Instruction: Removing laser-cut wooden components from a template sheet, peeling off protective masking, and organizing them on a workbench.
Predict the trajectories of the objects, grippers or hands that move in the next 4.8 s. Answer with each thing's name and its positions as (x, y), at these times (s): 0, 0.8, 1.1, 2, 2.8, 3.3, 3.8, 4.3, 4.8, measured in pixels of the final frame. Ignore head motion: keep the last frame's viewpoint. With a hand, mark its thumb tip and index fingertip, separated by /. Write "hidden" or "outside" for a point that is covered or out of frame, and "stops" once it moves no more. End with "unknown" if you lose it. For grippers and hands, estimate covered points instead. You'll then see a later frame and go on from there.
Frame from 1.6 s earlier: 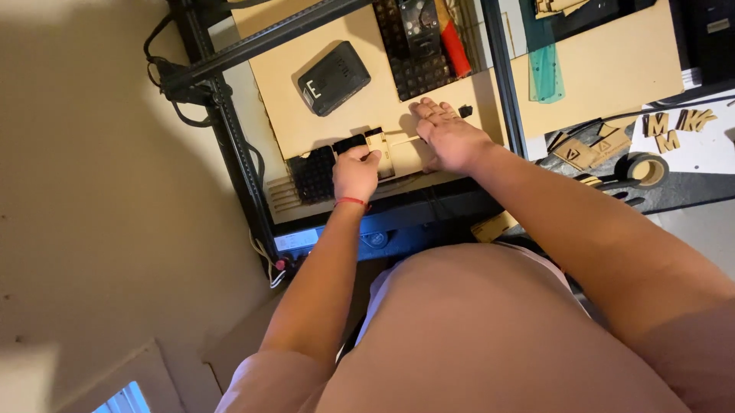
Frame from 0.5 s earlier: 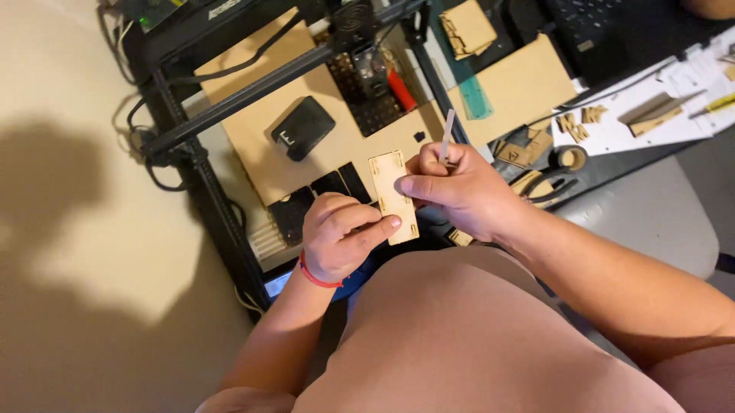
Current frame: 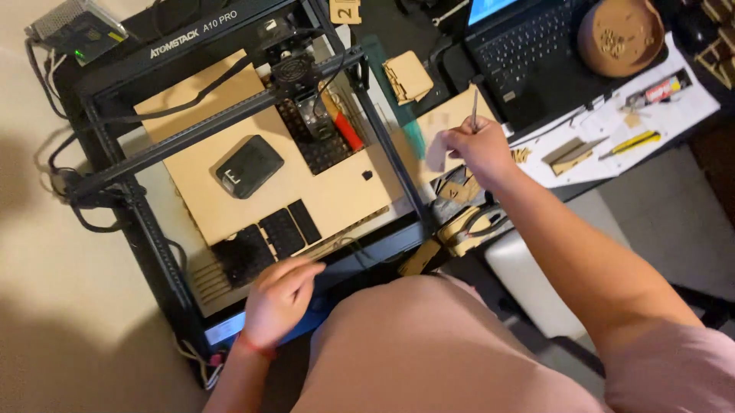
large wooden template sheet: (308, 184) (308, 184) (302, 184) (300, 189) (290, 194) (287, 198) (280, 201) (279, 202) (265, 207)
thin metal pick tool: (474, 111) (380, 220) (353, 217) (350, 227) (347, 225) (348, 229) (344, 233) (347, 234) (340, 238)
left hand: (307, 274)/(322, 268) (229, 265)/(225, 254) (242, 260)/(221, 228) (234, 255)/(212, 235) (228, 266)/(209, 241) (225, 262)/(206, 243) (223, 263)/(202, 247) (224, 263)/(203, 238) (232, 272)/(205, 239)
right hand: (444, 135)/(469, 138) (381, 223)/(390, 218) (356, 219)/(359, 209) (358, 230)/(361, 217) (353, 229)/(353, 218) (352, 235)/(356, 226) (349, 236)/(352, 226) (351, 239)/(352, 230) (344, 241)/(348, 236)

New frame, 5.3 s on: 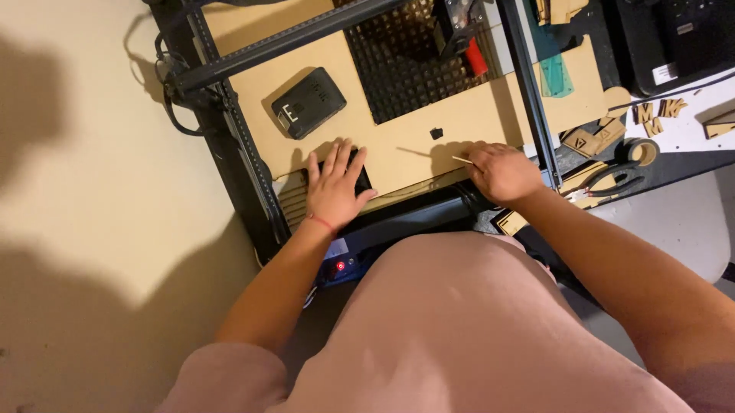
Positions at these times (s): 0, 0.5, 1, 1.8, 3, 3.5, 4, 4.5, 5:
thin metal pick tool: (463, 161) (463, 159) (461, 159) (464, 159) (466, 159) (465, 158) (469, 153) (470, 155) (474, 150)
left hand: (377, 191)/(364, 148) (377, 198)/(362, 144) (372, 186)/(357, 134) (382, 187)/(366, 146) (380, 189)/(352, 142) stops
right hand: (465, 171)/(470, 161) (466, 166)/(473, 163) (463, 166)/(469, 159) (468, 168)/(475, 161) (466, 168)/(473, 161) (466, 167)/(472, 161) (472, 163)/(475, 158) (471, 164)/(477, 158) (478, 164)/(475, 152)

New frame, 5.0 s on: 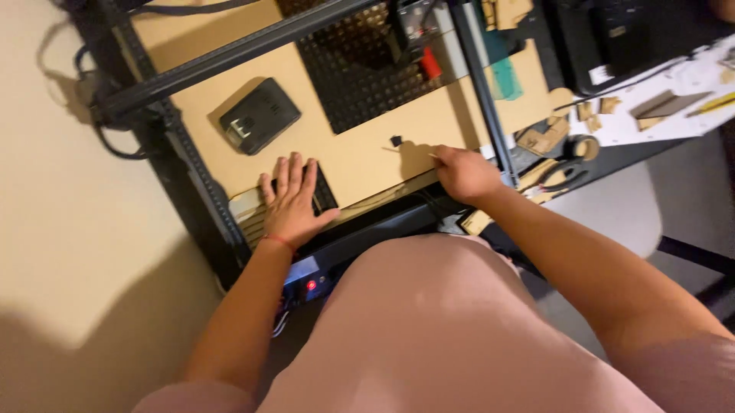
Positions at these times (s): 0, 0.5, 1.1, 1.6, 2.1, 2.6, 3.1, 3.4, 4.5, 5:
large wooden template sheet: (327, 143) (326, 146) (321, 146) (326, 146) (327, 146) (331, 145) (327, 145) (328, 145) (353, 136) (361, 136)
thin metal pick tool: (434, 156) (395, 138) (426, 158) (428, 156) (430, 158) (431, 158) (431, 158) (430, 157) (433, 157) (539, 147)
left hand: (341, 212)/(312, 160) (339, 213)/(311, 161) (277, 166)/(254, 135) (301, 184)/(248, 163) (313, 198)/(250, 164) (321, 199)/(256, 159) (317, 197)/(254, 160) (317, 198)/(254, 160) (335, 195)/(290, 153) (344, 199)/(297, 153)
right hand: (439, 170)/(435, 158) (401, 155)/(399, 136) (432, 168)/(434, 159) (438, 170)/(435, 142) (437, 166)/(434, 150) (437, 168)/(439, 155) (436, 167)/(437, 159) (434, 168)/(439, 159) (436, 168)/(439, 156) (555, 143)/(550, 131)

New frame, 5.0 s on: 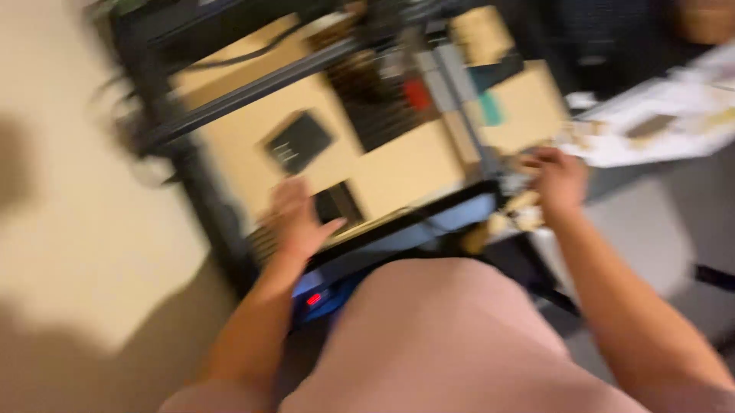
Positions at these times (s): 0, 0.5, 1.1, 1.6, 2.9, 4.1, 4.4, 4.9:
large wooden template sheet: (357, 163) (359, 165) (348, 174) (339, 171) (327, 173) (322, 172) (336, 163) (339, 161)
thin metal pick tool: (528, 170) (452, 188) (434, 180) (426, 170) (416, 177) (434, 153) (430, 159) (432, 160)
left hand: (342, 218)/(301, 178) (318, 215)/(281, 187) (319, 226)/(265, 191) (315, 217)/(256, 193) (337, 231)/(307, 188) (331, 229)/(302, 187) (345, 219)/(316, 178) (347, 218)/(317, 177)
right hand: (544, 165)/(537, 154) (455, 196)/(446, 191) (446, 183)/(428, 173) (441, 173)/(425, 162) (424, 179)/(409, 171) (446, 163)/(432, 150) stops

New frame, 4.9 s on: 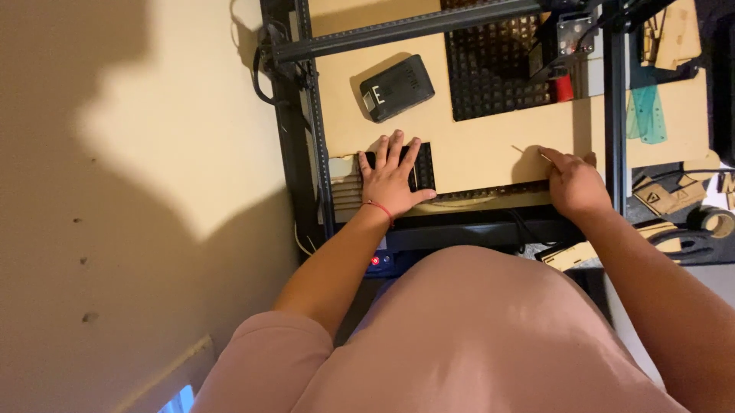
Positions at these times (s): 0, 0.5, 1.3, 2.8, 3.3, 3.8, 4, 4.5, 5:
large wooden template sheet: (444, 130) (444, 130) (470, 132) (499, 129) (498, 130) (489, 132) stops
thin metal pick tool: (546, 158) (540, 161) (546, 177) hidden (544, 177) (538, 181) stops
left hand: (436, 192)/(418, 140) (435, 195)/(418, 140) (459, 200)/(442, 144) (472, 166)/(459, 142) (448, 140)/(408, 86) (434, 146)/(399, 94) (418, 145)/(397, 100) (384, 127)/(380, 96) (357, 150)/(365, 123)
right hand: (556, 169)/(542, 148) (553, 171)/(536, 152) (547, 188)/(544, 180) (677, 185)/(661, 185) (533, 193)/(550, 160) (531, 195)/(537, 149) (527, 195)/(534, 150) (521, 193)/(531, 143) (521, 190)/(531, 142)

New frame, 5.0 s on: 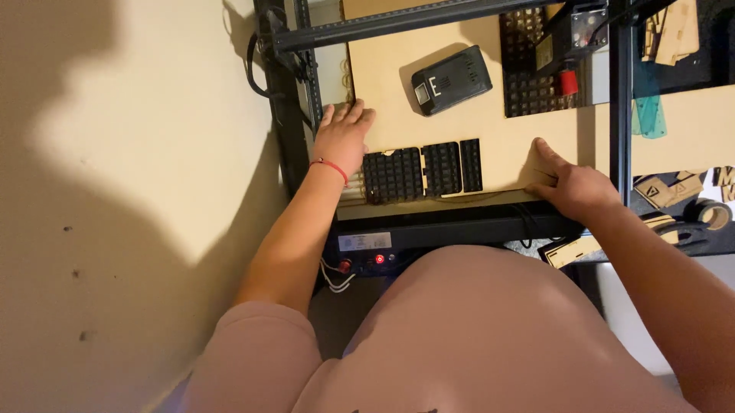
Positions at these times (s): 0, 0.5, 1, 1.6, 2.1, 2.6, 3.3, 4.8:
black battery pack marked E: (451, 80) (451, 80) (451, 80) (451, 80) (451, 80) (451, 80) (436, 84) (377, 170)
thin metal pick tool: (546, 174) (546, 176) (545, 180) (545, 176) (544, 175) (538, 163) (440, 78) (378, 167)
left hand: (360, 146)/(369, 117) (366, 148)/(372, 117) (366, 147)/(372, 115) (367, 143)/(369, 129) (380, 147)/(370, 151) (381, 146)/(371, 146) (366, 149)/(366, 158) (343, 205)/(338, 197)
right hand: (530, 187)/(540, 138) (531, 191)/(539, 143) (535, 193)/(540, 143) (532, 187)/(542, 142) (536, 184)/(544, 141) (537, 167)/(535, 137) (457, 101)/(446, 61) (382, 200)/(396, 158)

